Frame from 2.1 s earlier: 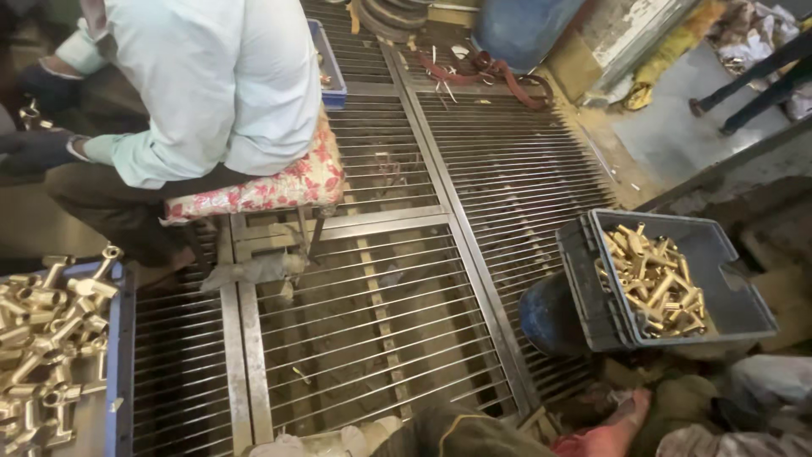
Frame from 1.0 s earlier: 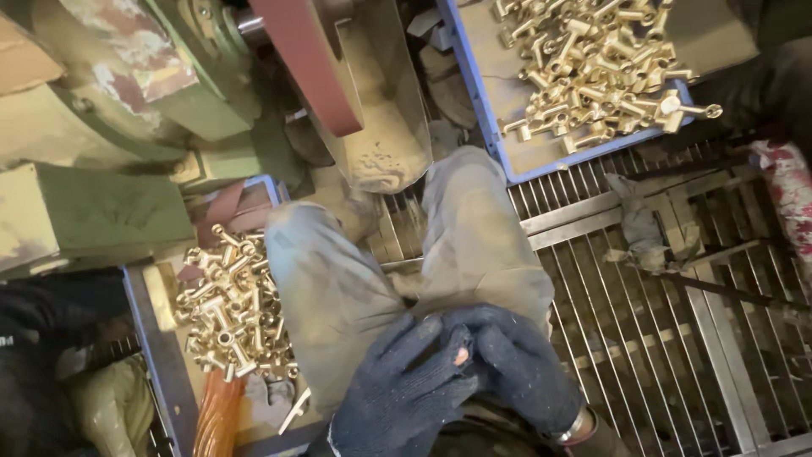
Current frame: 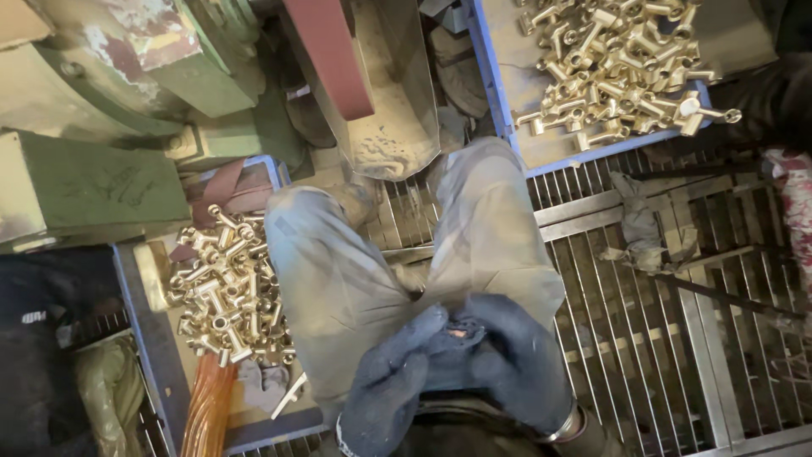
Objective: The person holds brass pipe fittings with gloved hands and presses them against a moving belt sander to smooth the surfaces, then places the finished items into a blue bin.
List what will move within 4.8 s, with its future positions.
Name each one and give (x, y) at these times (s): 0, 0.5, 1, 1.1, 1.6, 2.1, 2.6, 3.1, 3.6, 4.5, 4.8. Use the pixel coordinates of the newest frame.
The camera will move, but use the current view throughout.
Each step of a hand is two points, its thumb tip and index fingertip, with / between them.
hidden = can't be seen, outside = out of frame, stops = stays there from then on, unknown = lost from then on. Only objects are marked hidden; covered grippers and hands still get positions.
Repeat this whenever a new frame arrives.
brass pipe fitting: hidden hidden hidden hidden hidden hidden (477, 266) (405, 249) (378, 165) (366, 162) (362, 141)
left hand: (422, 368)/(440, 321) (406, 365)/(439, 306) (420, 354)/(425, 294) (419, 343)/(422, 289) (411, 241)/(414, 226) (403, 192)/(419, 194) (400, 250)/(418, 232) (371, 222)/(383, 204) (363, 142)/(371, 147) (352, 136)/(358, 139) (351, 134)/(362, 133)
right hand: (474, 349)/(468, 316) (468, 303)/(469, 291) (462, 317)/(425, 303) (488, 303)/(442, 273) (548, 156)/(552, 137) (546, 96)/(547, 91) (492, 272)/(483, 251) (408, 279)/(408, 267) (363, 178)/(353, 161) (351, 181)/(335, 156) (349, 149)/(349, 156)

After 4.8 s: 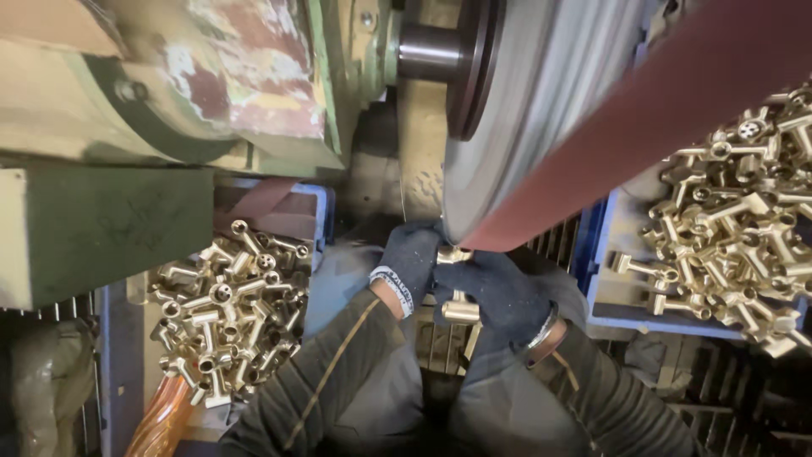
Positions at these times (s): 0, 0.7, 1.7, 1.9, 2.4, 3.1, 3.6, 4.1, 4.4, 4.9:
brass pipe fitting: (454, 259) (513, 342) (461, 322) (460, 300) (468, 337) (460, 267) (484, 371) (510, 259) (525, 328) outside
left hand: (440, 234)/(453, 237) (481, 331)/(493, 316) (456, 294)/(462, 290) (450, 260)/(458, 262) (451, 298)/(463, 283) (440, 243)/(455, 243) (467, 372)/(480, 346) (462, 251)/(487, 246) (474, 368)/(490, 330) (442, 438)/(464, 401)
right hand: (443, 279)/(435, 277) (502, 349)/(517, 302) (462, 349)/(450, 310) (446, 327)/(436, 291) (442, 352)/(441, 307) (447, 283)/(438, 274) (476, 387)/(506, 345) (517, 266)/(517, 237) (543, 342)/(542, 294) outside/(438, 438)

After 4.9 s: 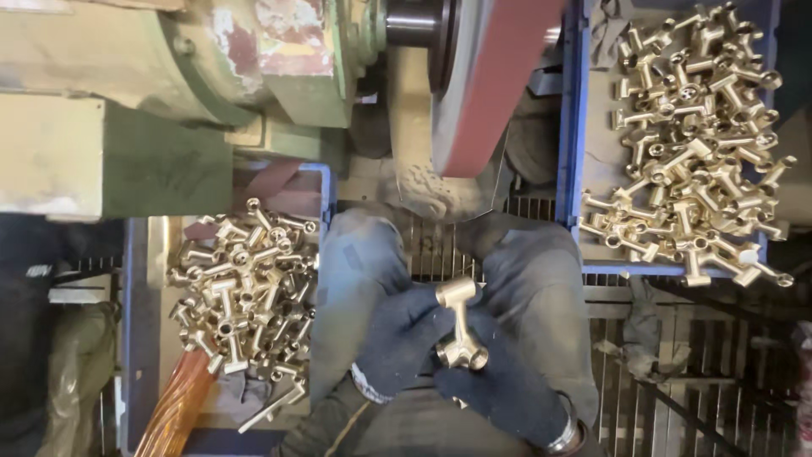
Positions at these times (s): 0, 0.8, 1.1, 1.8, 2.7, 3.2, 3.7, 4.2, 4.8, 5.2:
brass pipe fitting: (462, 347) (460, 210) (464, 250) (452, 207) (497, 199) (491, 241) (458, 243) (456, 231) (448, 221) (453, 243)
left hand: (450, 321)/(466, 293) (449, 201)/(455, 199) (449, 207)/(458, 199) (435, 192)/(446, 193) (472, 201)/(480, 192) (474, 243)/(472, 230) (449, 204)/(459, 203) (449, 206)/(455, 204) (438, 193)/(444, 204) (447, 211)/(456, 207)
right hand: (447, 388)/(447, 332) (447, 222)/(438, 214) (453, 244)/(441, 225) (440, 220)/(433, 217) (497, 217)/(498, 173) (494, 258)/(494, 209) (441, 260)/(434, 224) (443, 245)/(438, 215) (434, 233)/(426, 209) (436, 258)/(438, 227)

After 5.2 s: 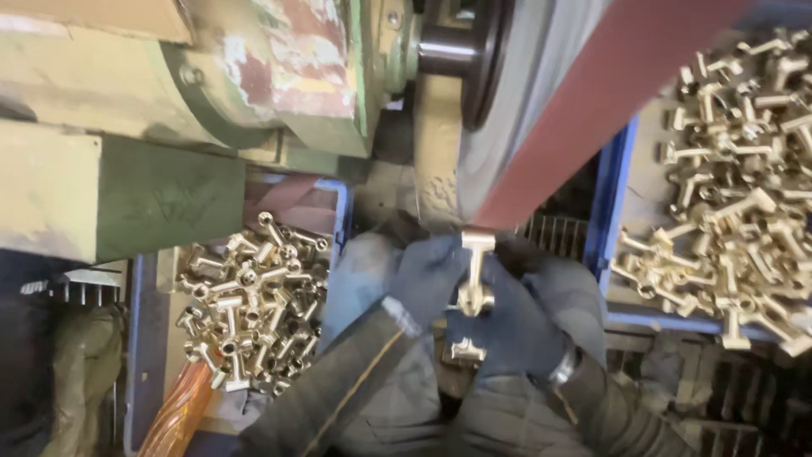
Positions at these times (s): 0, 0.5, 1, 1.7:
brass pipe fitting: (473, 294) (521, 290) (514, 253) hidden
left hand: (470, 257)/(480, 251) (489, 294)/(500, 285) (478, 250)/(496, 250) (242, 326)/(232, 294)
right hand: (454, 312)/(459, 277) (517, 293)/(528, 256) (521, 275)/(517, 230) (618, 365)/(635, 344)

